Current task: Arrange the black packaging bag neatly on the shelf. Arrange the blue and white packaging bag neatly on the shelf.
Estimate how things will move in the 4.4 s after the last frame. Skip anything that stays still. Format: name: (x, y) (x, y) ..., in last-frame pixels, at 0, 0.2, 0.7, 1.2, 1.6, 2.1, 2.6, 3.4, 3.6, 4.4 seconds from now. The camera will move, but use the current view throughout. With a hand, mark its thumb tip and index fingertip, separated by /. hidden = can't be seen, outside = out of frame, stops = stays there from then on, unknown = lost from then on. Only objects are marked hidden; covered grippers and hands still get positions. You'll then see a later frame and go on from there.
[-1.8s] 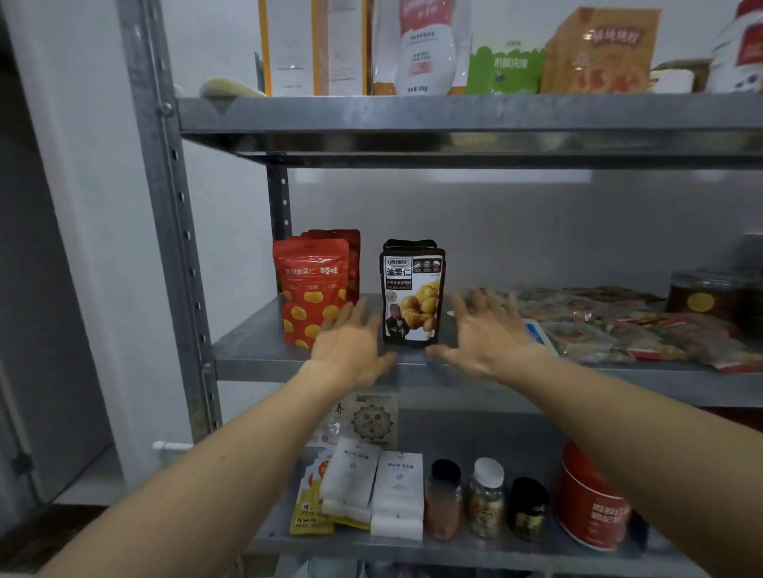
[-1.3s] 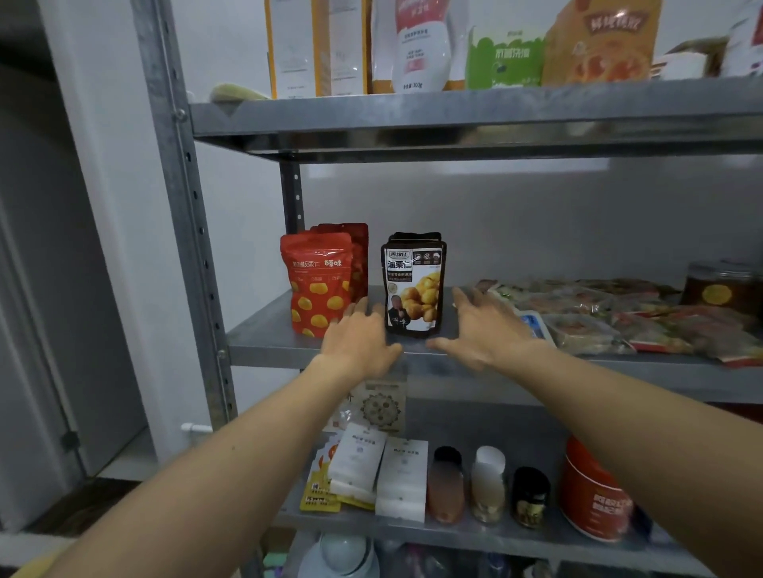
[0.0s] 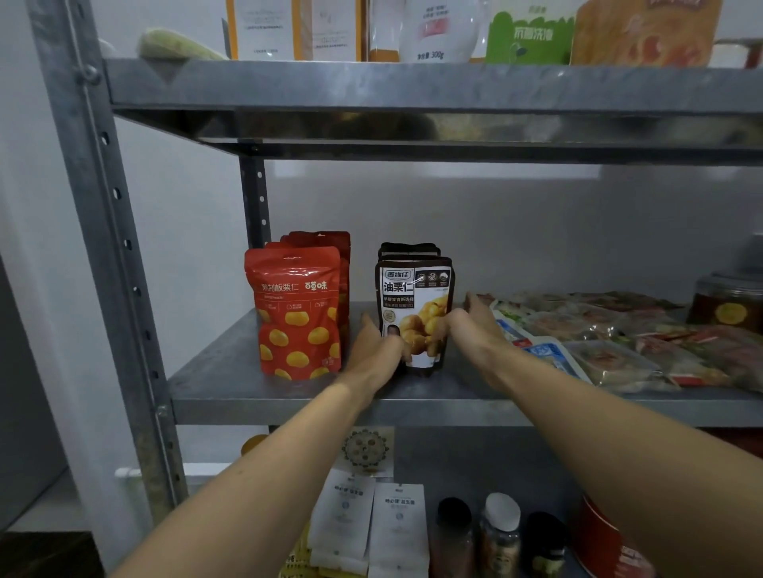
blue and white peanut packet: (552, 360) (552, 360) (552, 360) (526, 359) (519, 358) (522, 359) (523, 362) (525, 365) (524, 367) (530, 370)
green and white peanut packet: (510, 310) (510, 310) (510, 310) (510, 310) (510, 310) (510, 310) (513, 314) (500, 309) (501, 308) (493, 313)
left hand: (404, 358)/(379, 316) (399, 364)/(372, 324) (525, 398)/(487, 357) (547, 362)/(514, 331) (524, 350)/(500, 337) (538, 355)/(514, 332) (540, 353)/(512, 333) (538, 351)/(500, 326) (543, 352)/(502, 332) (535, 337)/(503, 326)
right hand: (440, 335)/(459, 301) (483, 326)/(484, 309) (580, 395)/(575, 346) (545, 361)/(541, 328) (523, 348)/(524, 328) (548, 346)/(542, 336) (532, 312)/(530, 302) (501, 317)/(500, 312) (501, 319)/(499, 316) (503, 309)/(504, 304)

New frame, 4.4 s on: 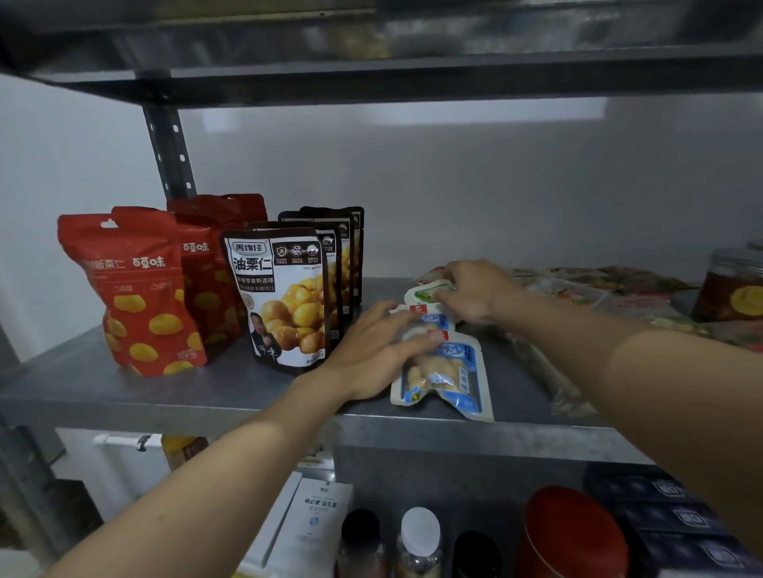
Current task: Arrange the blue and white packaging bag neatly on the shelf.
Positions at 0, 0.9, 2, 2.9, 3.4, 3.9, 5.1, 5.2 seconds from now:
green and white peanut packet: (430, 294) (447, 296) (447, 296) (447, 296) (447, 296) (459, 298) (439, 298) (438, 298)
red and white peanut packet: (432, 275) (442, 274) (438, 260) (441, 240) (466, 236) (469, 243) (453, 247) (455, 246)
left hand: (443, 331)/(427, 312) (430, 278)/(410, 272) (411, 260)/(420, 248) (414, 265)/(413, 258) (434, 262)/(431, 245) (433, 293)/(445, 293) (446, 306)/(432, 292) (444, 302)/(429, 296)
right hand: (436, 290)/(444, 283) (453, 276)/(467, 274) (443, 259)/(449, 261) (444, 261)/(457, 245) (471, 258)/(492, 237) (473, 259)/(492, 243) (459, 253)/(477, 233) (460, 253)/(478, 233)

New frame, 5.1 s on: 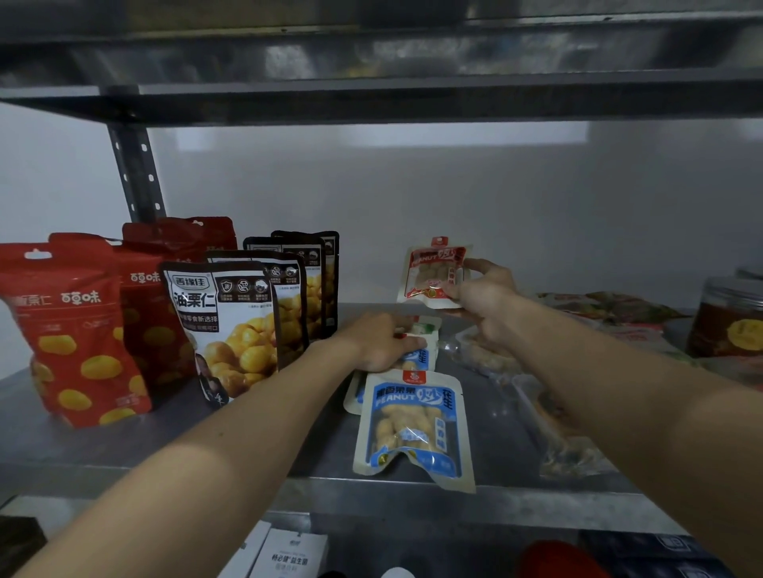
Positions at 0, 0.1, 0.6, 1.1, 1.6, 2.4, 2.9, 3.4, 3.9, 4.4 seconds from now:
green and white peanut packet: (417, 331) (416, 331) (410, 329) (398, 319) (403, 327) (392, 323) (382, 314) (392, 304) (408, 307) (410, 322)
red and white peanut packet: (434, 274) (436, 273) (432, 275) (456, 267) (432, 270) (438, 283) (428, 301) (388, 306) stops
left hand: (426, 339)/(413, 322) (424, 334)/(410, 327) (393, 314)/(396, 320) (373, 325)/(380, 319) (380, 316)/(383, 311) (370, 320)/(373, 312) (360, 305)/(369, 302) (373, 296)/(373, 290) (394, 311)/(382, 297) (392, 331)/(394, 340)
right hand: (440, 282)/(459, 260) (441, 281)/(460, 259) (436, 286)/(454, 267) (464, 283)/(475, 269) (441, 285)/(450, 271) (459, 297)/(469, 291) (445, 309)/(461, 301) (434, 285)/(439, 290) (419, 323)/(436, 304) (427, 331)/(439, 325)

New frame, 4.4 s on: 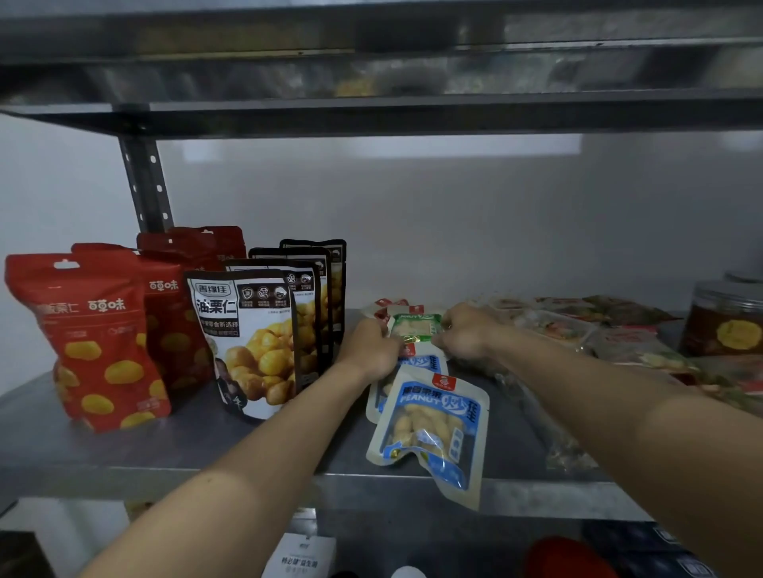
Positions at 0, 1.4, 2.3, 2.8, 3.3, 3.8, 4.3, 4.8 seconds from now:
blue and white peanut packet: (430, 428) (430, 428) (430, 428) (436, 428) (425, 413) (416, 399) (418, 405) (399, 396)
blue and white peanut packet: (408, 367) (408, 367) (408, 367) (411, 373) (408, 353) (401, 345) (396, 352) (396, 352)
left hand: (399, 335)/(401, 343) (405, 331)/(393, 326) (394, 312)/(376, 296) (382, 365)/(399, 363) (387, 356)/(395, 314) (386, 354)/(389, 321) (407, 379)/(404, 397) (391, 375)/(387, 395)
right hand: (432, 335)/(443, 329) (417, 320)/(438, 327) (430, 317)/(447, 310) (395, 378)/(433, 393) (398, 364)/(433, 387) (398, 348)/(427, 374) (414, 389)/(462, 413) (413, 372)/(419, 396)

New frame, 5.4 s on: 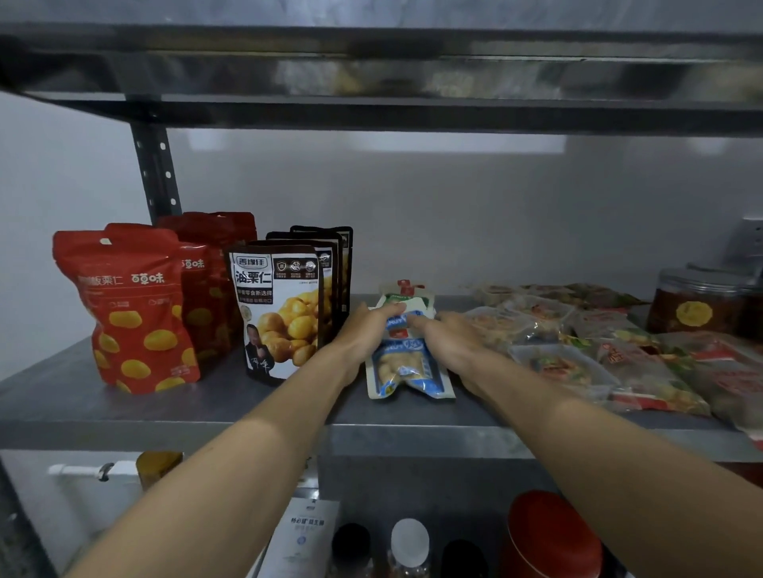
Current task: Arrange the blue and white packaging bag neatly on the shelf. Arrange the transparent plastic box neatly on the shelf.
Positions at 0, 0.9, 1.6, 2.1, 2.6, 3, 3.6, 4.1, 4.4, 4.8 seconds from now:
blue and white peanut packet: (408, 362) (421, 375) stops
blue and white peanut packet: (403, 323) (408, 330) (410, 322) (411, 324) (421, 319) stops
clear plastic cake box: (497, 324) (497, 324) (497, 324) (497, 324) (497, 324) (497, 324) (497, 324) (526, 318) (520, 320) (523, 324)
left hand: (406, 302)/(401, 312) (409, 300)/(411, 307) (410, 312)/(408, 305) (410, 320)/(414, 310) (411, 306)/(404, 295) (429, 310)/(419, 284) (528, 313)/(498, 289) (524, 319)/(503, 303) (508, 327)/(503, 315) (507, 332)/(504, 318)
right hand: (409, 311)/(412, 329) (417, 305)/(426, 318) (403, 311)/(403, 316) (403, 315)/(406, 318) (414, 296)/(428, 295) (442, 308)/(451, 277) (559, 330)/(560, 316) (548, 314)/(541, 294) (535, 323)/(522, 299) (537, 327)/(516, 308)

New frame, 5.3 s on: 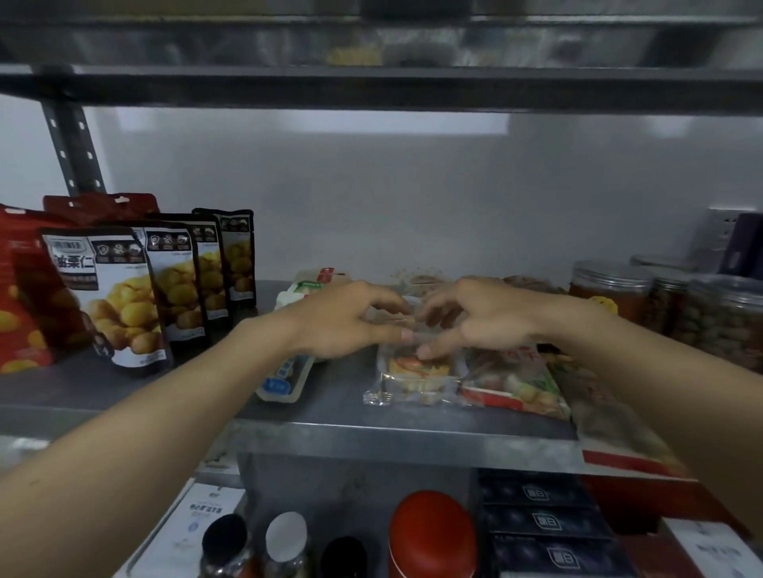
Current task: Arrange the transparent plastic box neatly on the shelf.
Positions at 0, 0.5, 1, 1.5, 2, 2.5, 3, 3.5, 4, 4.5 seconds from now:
clear plastic cake box: (418, 365) (402, 373) stops
clear plastic cake box: (422, 285) (422, 285) (422, 285) (422, 285) (422, 285) (422, 285) (421, 285) (404, 281) (398, 277) (398, 277)
clear plastic cake box: (466, 303) (466, 303) (466, 303) (466, 303) (466, 303) (466, 303) (462, 304) (460, 306) (448, 272) (402, 277)
left hand: (415, 332)/(416, 309) (399, 398)/(403, 359) (374, 304)/(371, 291) (375, 304)/(370, 308) (377, 312)/(374, 303) (392, 261)/(387, 263) (418, 280)/(411, 274) (384, 275)/(388, 274) (386, 237)/(382, 243) (382, 279)/(377, 263)
right hand: (411, 351)/(408, 318) (400, 400)/(394, 339) (420, 313)/(421, 297) (394, 312)/(411, 310) (396, 316)/(413, 318) (441, 281)/(457, 267) (443, 319)/(460, 286) (443, 320)/(450, 283) (433, 283)/(431, 249) (402, 287)/(394, 264)

